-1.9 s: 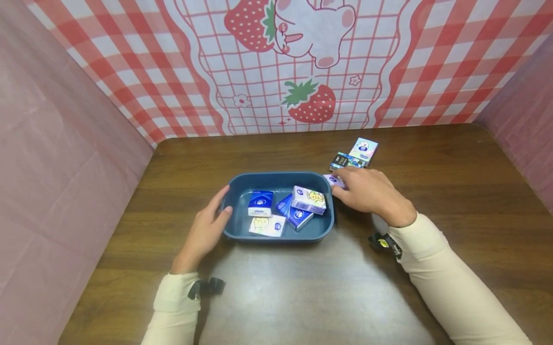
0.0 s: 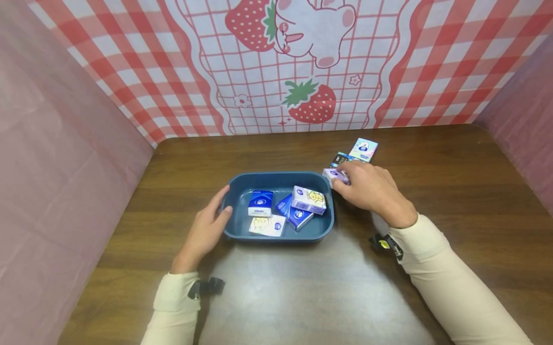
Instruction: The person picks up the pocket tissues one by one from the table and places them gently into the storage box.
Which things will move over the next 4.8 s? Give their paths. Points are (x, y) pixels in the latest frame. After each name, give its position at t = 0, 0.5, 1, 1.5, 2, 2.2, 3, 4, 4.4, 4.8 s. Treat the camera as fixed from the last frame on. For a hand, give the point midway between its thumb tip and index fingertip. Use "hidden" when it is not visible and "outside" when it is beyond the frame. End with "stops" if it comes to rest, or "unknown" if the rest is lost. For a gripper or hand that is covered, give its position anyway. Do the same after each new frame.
lavender cartoon tissue pack: (336, 176) (336, 175) (336, 174) (337, 173) (337, 171) (337, 171) (332, 171) (317, 181) (312, 186) (307, 191)
right hand: (339, 176) (338, 175) (339, 173) (341, 172) (342, 170) (342, 170) (337, 170) (323, 180) (318, 186) (312, 191)

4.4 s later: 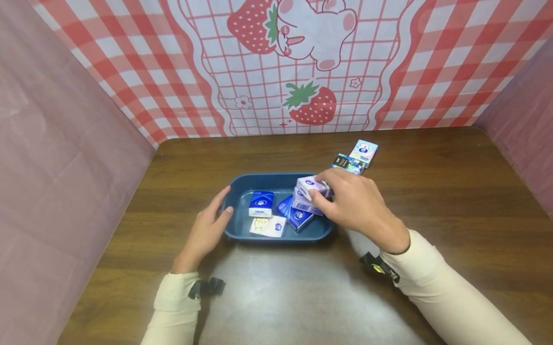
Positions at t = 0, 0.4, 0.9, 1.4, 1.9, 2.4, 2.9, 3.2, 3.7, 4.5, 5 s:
lavender cartoon tissue pack: (312, 188) (307, 193) (305, 195) (303, 199) (301, 202) (299, 206) (298, 215) (306, 224) stops
right hand: (318, 187) (313, 193) (311, 195) (307, 198) (305, 201) (304, 205) (305, 204) (306, 202) (308, 200) (325, 184) (337, 177)

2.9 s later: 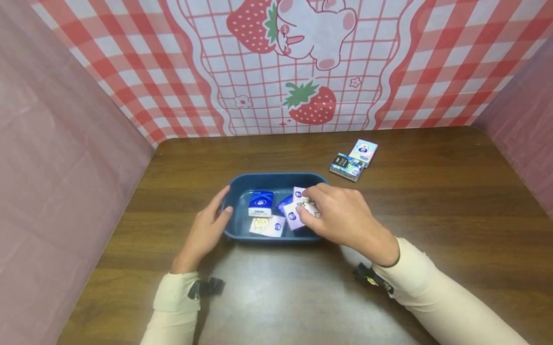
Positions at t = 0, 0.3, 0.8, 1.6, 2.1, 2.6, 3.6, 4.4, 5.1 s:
lavender cartoon tissue pack: (298, 215) (306, 224) stops
right hand: (305, 203) (306, 202) (308, 200) (325, 184) (337, 177) (341, 177) (344, 171) (347, 169) (349, 171)

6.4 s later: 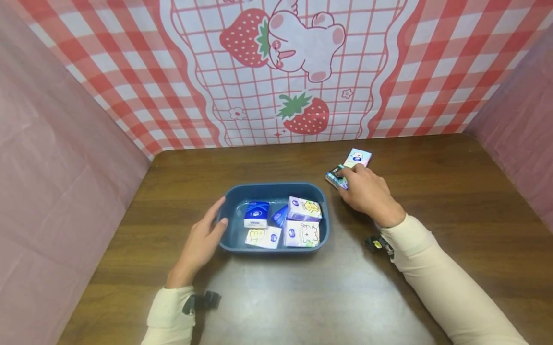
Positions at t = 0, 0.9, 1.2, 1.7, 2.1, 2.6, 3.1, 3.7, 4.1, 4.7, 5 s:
black and teal tissue pack: (338, 177) (338, 177) (338, 177) (337, 177) (337, 177) (335, 175) (334, 174) (330, 173) (326, 174) (320, 176) (318, 178)
right hand: (346, 181) (345, 182) (345, 182) (345, 181) (343, 180) (343, 179) (341, 176) (335, 172) (332, 173) (327, 177) (324, 180)

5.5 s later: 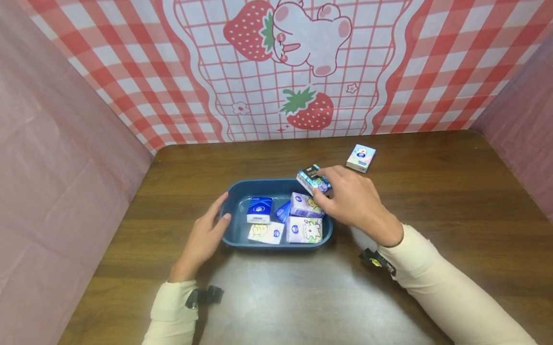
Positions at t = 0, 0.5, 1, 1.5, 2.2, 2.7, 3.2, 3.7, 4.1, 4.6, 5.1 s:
black and teal tissue pack: (314, 180) (309, 184) (299, 191) (293, 196) (292, 198) (279, 202) stops
right hand: (321, 183) (315, 189) (305, 196) (298, 201) (297, 199) (300, 201) (308, 193) (317, 185) (322, 182) (325, 178) (335, 172)

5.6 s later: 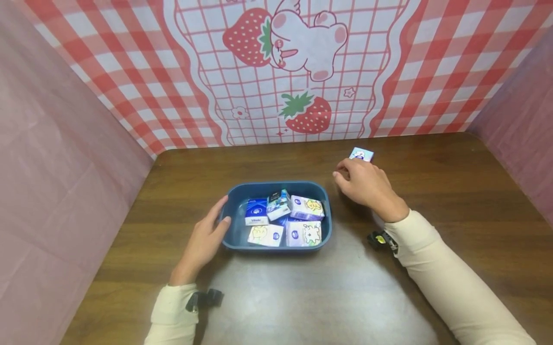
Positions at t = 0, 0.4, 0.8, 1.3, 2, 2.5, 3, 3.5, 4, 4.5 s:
light blue tissue pack: (361, 156) (361, 156) (361, 156) (360, 157) (359, 157) (357, 161) (353, 168) (349, 172) stops

